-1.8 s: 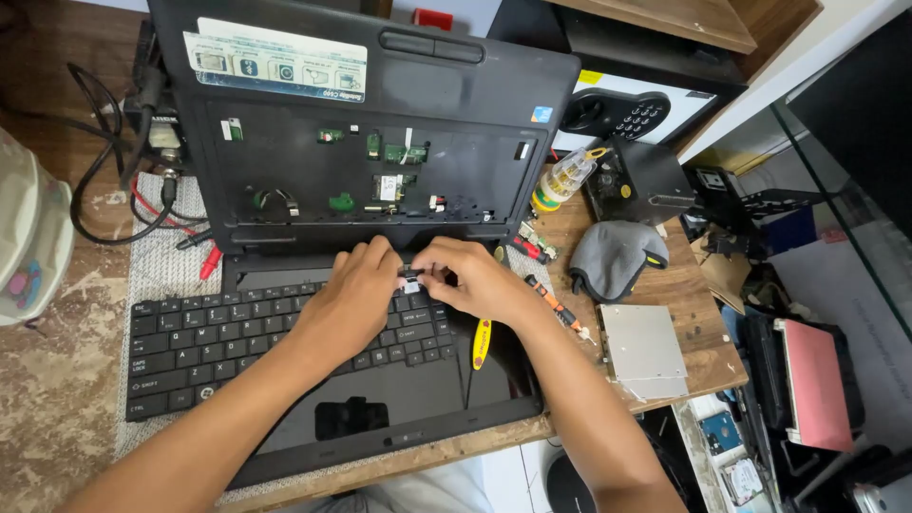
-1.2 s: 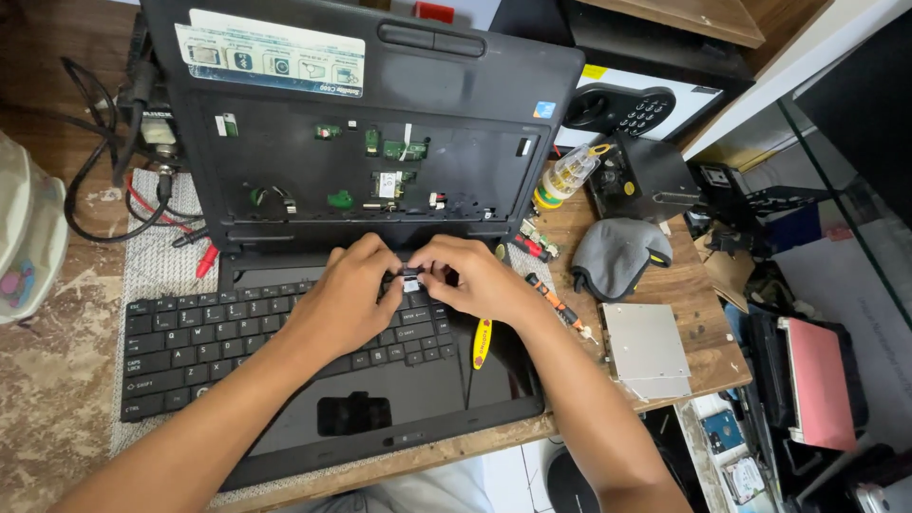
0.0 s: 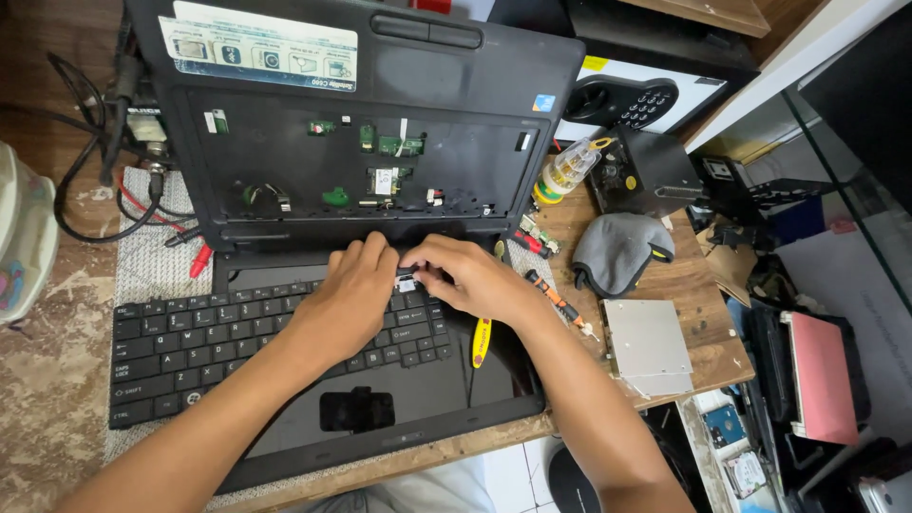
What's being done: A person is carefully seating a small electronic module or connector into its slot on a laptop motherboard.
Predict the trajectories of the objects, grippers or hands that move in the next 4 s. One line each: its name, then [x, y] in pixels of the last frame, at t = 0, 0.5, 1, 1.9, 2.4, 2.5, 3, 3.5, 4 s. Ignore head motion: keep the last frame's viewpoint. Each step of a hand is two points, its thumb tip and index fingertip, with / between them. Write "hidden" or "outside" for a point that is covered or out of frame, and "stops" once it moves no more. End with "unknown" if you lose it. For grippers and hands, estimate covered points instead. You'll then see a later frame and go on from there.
left hand: [360, 299]/[382, 282] [386, 286]/[385, 281] [378, 285]/[386, 281] [381, 280]/[389, 275] [383, 285]/[386, 281] [382, 285]/[388, 282] [386, 285]/[391, 277] [383, 286]/[383, 284] [395, 277]/[399, 262]

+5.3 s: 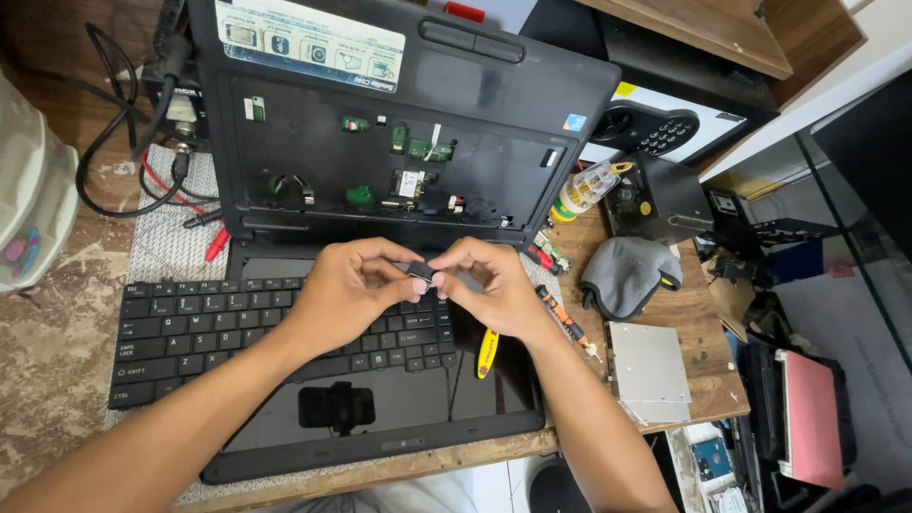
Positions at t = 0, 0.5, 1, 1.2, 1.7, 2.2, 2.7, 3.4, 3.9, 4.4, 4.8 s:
left hand: [419, 286]/[421, 260] [419, 287]/[424, 268] [423, 284]/[425, 266] [416, 284]/[421, 264] [416, 284]/[421, 265] [419, 282]/[418, 281] [409, 271]/[405, 281] [410, 268]/[406, 273] [413, 265]/[414, 266] [410, 263]/[419, 235] [412, 273]/[419, 242]
right hand: [436, 280]/[427, 267] [430, 284]/[426, 267] [430, 278]/[429, 273] [430, 281]/[430, 274] [434, 284]/[430, 274] [431, 281]/[423, 259] [422, 275]/[420, 265] [418, 274]/[415, 275] [414, 271]/[410, 262] [420, 266]/[415, 267] [420, 271]/[419, 264]

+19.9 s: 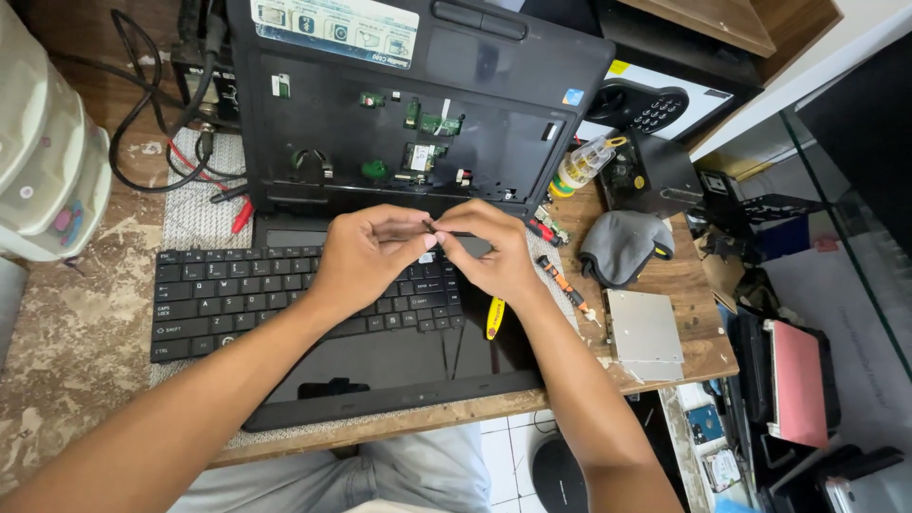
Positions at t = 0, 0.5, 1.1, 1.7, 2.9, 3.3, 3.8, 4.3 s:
small black keycap: [429, 225] [425, 227] [429, 225] [429, 225] [422, 240] stops
left hand: [433, 241]/[430, 216] [425, 240]/[428, 212] [423, 239]/[427, 212] [424, 228]/[422, 210] [405, 248]/[417, 236] [405, 248]/[415, 240] stops
right hand: [438, 232]/[430, 229] [433, 235]/[427, 232] [432, 233]/[428, 225] [438, 219]/[435, 211] [431, 243]/[429, 238] stops

